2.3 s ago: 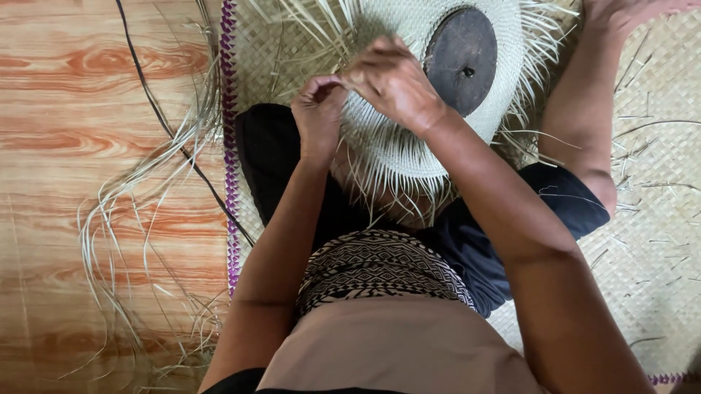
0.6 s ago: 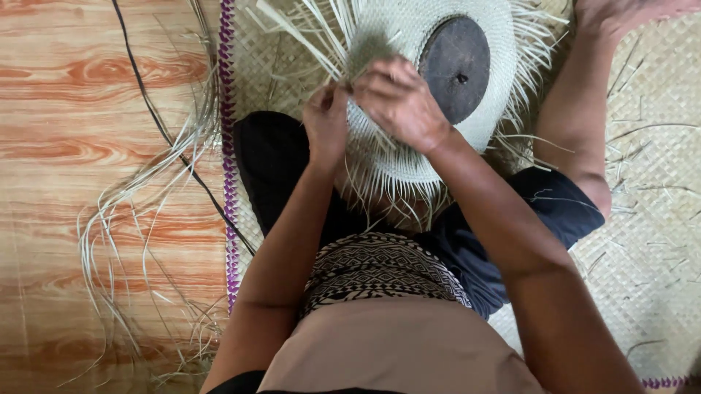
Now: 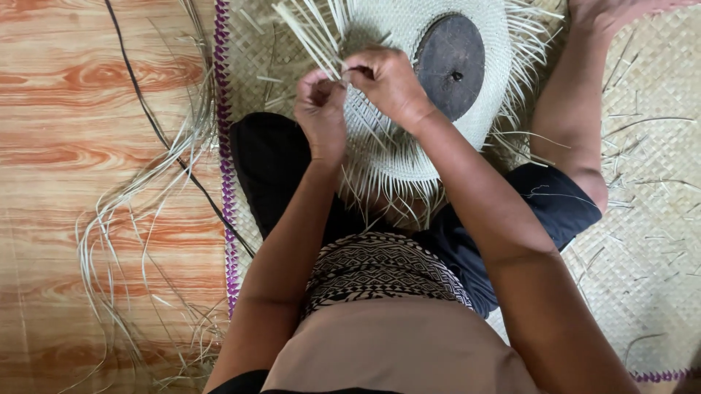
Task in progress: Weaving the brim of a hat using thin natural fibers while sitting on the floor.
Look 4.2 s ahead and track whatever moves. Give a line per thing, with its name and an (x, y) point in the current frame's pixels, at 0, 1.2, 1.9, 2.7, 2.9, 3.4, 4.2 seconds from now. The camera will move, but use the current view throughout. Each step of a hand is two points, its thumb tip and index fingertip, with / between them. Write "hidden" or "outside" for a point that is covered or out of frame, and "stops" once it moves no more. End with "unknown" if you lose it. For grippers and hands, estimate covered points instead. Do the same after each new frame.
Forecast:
left hand: (343, 88)/(329, 75) (341, 96)/(335, 91) (339, 89)/(339, 86) (340, 89)/(342, 88) (341, 88)/(344, 92) (337, 85)/(336, 73) (342, 84)/(342, 84)
right hand: (348, 71)/(341, 75) (363, 67)/(360, 82) (361, 86)/(346, 67) (356, 72)/(354, 77) (326, 49)/(335, 55) (361, 75)/(345, 76) (333, 51)/(320, 55)

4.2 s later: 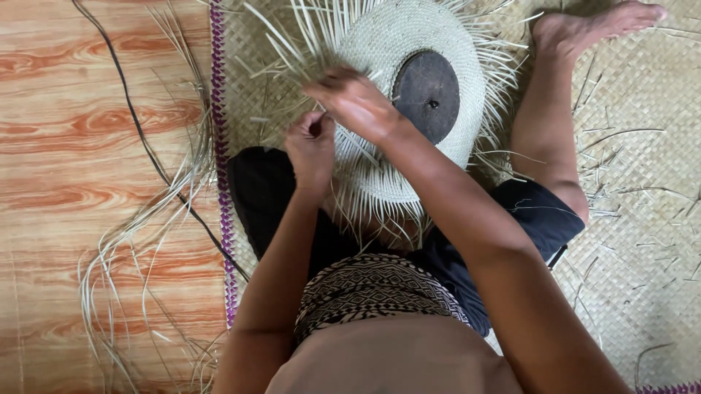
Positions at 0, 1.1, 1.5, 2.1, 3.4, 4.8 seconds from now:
right hand: (319, 91)/(307, 94) (352, 136)/(344, 138) (335, 105)/(328, 99) (340, 133)/(342, 126) (337, 111)/(337, 113) (345, 122)/(333, 116)

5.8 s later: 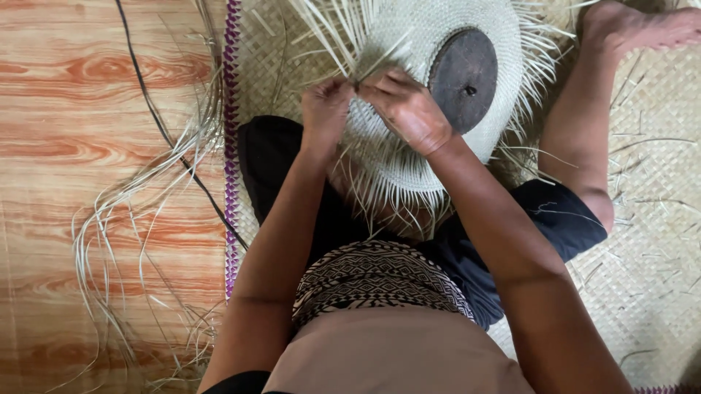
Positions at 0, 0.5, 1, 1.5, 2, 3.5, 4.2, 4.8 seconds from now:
left hand: (348, 92)/(352, 86) (350, 89)/(351, 80) (351, 94)/(352, 81) (350, 85)/(346, 84) (359, 89)/(360, 72) (349, 89)/(354, 84) (352, 94)/(346, 93) (345, 93)/(348, 89)
right hand: (375, 94)/(360, 87) (356, 50)/(357, 61) (358, 81)/(357, 78) (369, 82)/(358, 76) (365, 77)/(360, 61) (367, 106)/(371, 100) (375, 75)/(370, 85) (380, 76)/(373, 58)

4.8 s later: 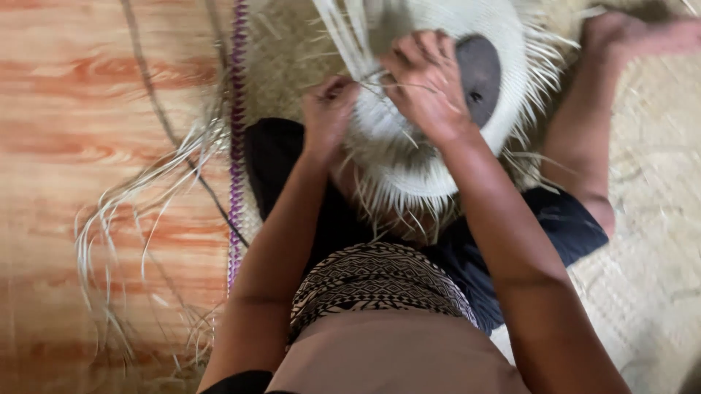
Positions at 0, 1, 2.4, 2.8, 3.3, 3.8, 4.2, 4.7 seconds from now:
partly woven straw hat: (445, 90) (437, 94) (438, 89) (436, 91) (458, 89) (462, 87) (445, 94) (441, 98)
right hand: (390, 76)/(384, 58) (356, 105)/(354, 103) (366, 101)/(361, 96) (347, 32)/(349, 27) (372, 75)/(376, 69) (390, 94)/(382, 94) (360, 78)/(362, 77) (333, 120)/(328, 115)

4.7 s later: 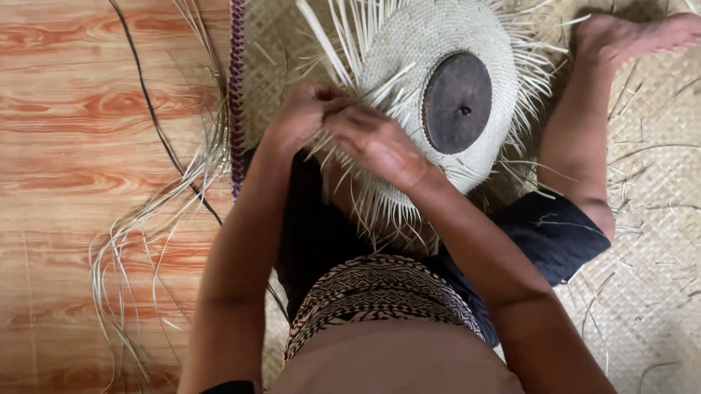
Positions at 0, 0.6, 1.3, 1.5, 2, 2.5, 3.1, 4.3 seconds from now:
left hand: (355, 99)/(351, 102) (337, 98)/(341, 96) (347, 104)/(350, 101) (345, 102)/(347, 101) (348, 101)/(348, 100) stops
right hand: (333, 133)/(327, 129) (365, 107)/(363, 103) (374, 77)/(372, 82) (373, 89)/(370, 87) (346, 91)/(359, 90) (361, 83)/(370, 94) (356, 80)/(375, 93) (368, 103)/(367, 94)

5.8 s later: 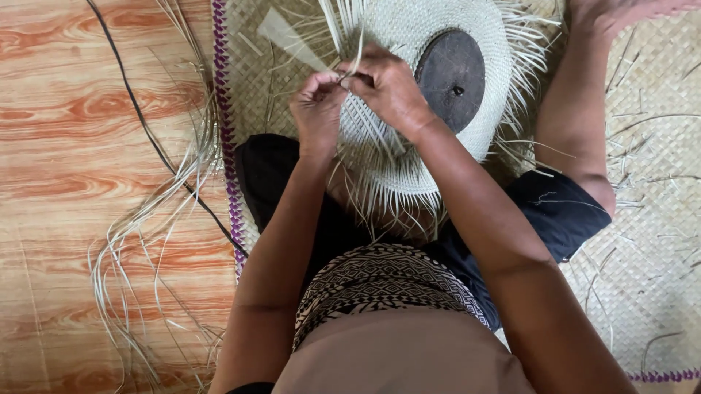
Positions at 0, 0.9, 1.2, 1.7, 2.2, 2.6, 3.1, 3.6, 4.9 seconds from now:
left hand: (346, 90)/(342, 78) (344, 88)/(330, 71) (336, 86)/(335, 73) (325, 89)/(331, 86) (334, 90)/(336, 86) (335, 92)/(337, 90) (333, 91)/(334, 90) (332, 95)/(336, 90) (334, 92)/(337, 83)
right hand: (349, 79)/(338, 69) (348, 77)/(338, 73) (301, 96)/(305, 116) (383, 81)/(376, 77) (343, 66)/(352, 71) (341, 58)/(363, 64) (346, 102)/(343, 99) (361, 85)/(359, 101) (339, 77)/(349, 88)

